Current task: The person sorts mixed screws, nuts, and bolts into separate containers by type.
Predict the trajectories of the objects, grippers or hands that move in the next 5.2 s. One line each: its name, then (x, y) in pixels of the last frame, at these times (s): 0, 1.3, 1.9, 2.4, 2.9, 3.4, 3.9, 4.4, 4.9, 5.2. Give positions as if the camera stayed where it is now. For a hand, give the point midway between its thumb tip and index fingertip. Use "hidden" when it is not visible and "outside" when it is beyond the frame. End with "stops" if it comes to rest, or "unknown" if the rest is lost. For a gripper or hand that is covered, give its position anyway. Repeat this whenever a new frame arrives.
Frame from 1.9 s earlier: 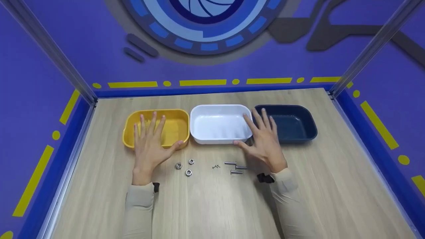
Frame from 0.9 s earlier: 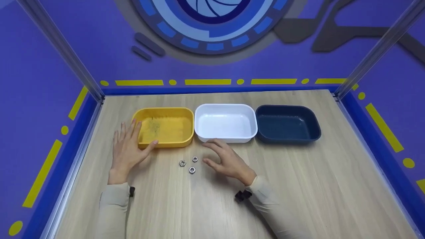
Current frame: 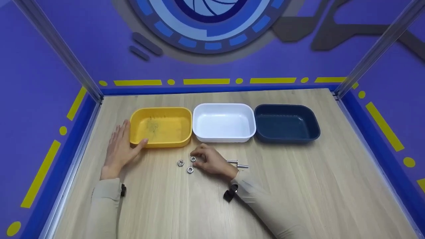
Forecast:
silver hex nut: (193, 159) (193, 157) (186, 146) (180, 135) (175, 126) (174, 120) (177, 130) (181, 139) stops
right hand: (194, 162) (193, 160) (187, 149) (180, 139) (175, 129) (175, 124) (176, 122) (175, 123) (176, 128) (178, 132)

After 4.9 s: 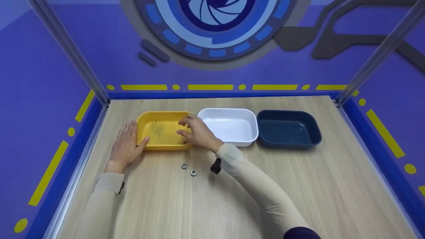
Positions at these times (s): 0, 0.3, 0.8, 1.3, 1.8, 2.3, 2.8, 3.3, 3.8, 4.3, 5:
silver hex nut: (193, 173) (193, 173) (193, 173) (193, 173) (193, 173) (194, 172) (193, 173) (194, 173) (193, 172) (190, 166) (182, 153)
right hand: (180, 131) (182, 135) (185, 146) (188, 157) (192, 165) (193, 174) (194, 177) (194, 178) (193, 176) (191, 170) (183, 158)

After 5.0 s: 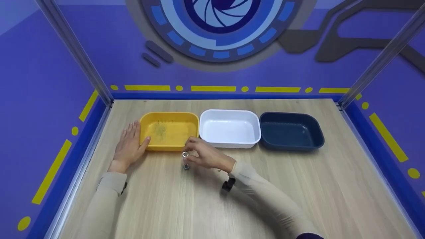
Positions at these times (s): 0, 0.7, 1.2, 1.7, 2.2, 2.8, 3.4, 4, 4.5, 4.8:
silver hex nut: (185, 154) (178, 142) (175, 135) (173, 127) (174, 121) (171, 125) stops
right hand: (186, 159) (179, 147) (175, 140) (173, 131) (174, 125) (175, 123) (176, 124) (181, 131) (185, 139) (187, 144)

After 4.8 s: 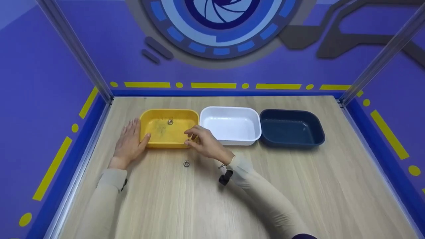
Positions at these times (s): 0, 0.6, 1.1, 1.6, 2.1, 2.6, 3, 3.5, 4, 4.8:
silver hex nut: (187, 163) (187, 163) (187, 163) (186, 163) (187, 164) (186, 163) (186, 159) (182, 156) (179, 148) (175, 130)
right hand: (187, 141) (190, 150) (190, 159) (188, 166) (187, 167) (187, 167) (186, 163) (183, 159) (179, 152) (175, 134)

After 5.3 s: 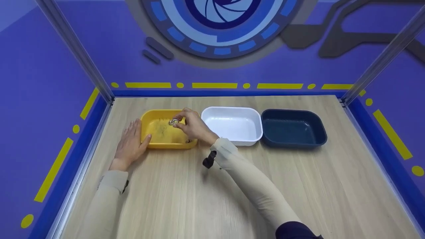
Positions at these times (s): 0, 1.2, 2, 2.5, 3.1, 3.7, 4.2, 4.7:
silver hex nut: (175, 121) (179, 139) (179, 139) (179, 139) (179, 139) hidden hidden hidden
right hand: (176, 125) (174, 118) (183, 119) (192, 123) (204, 131) (214, 141) (220, 152) (224, 160)

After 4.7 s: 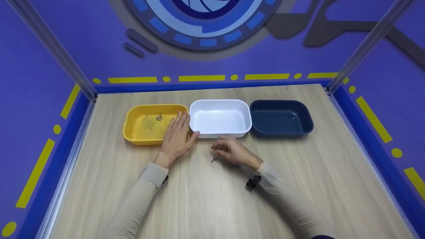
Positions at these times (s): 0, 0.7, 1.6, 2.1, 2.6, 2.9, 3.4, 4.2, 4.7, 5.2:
small dark screw: hidden (215, 158) (215, 158) (214, 155) (212, 144) (211, 139) (210, 129) (213, 118) (216, 112) (217, 122)
right hand: (215, 153) (216, 161) (217, 160) (217, 156) (215, 147) (214, 141) (213, 133) (216, 120) (218, 115) (218, 114)

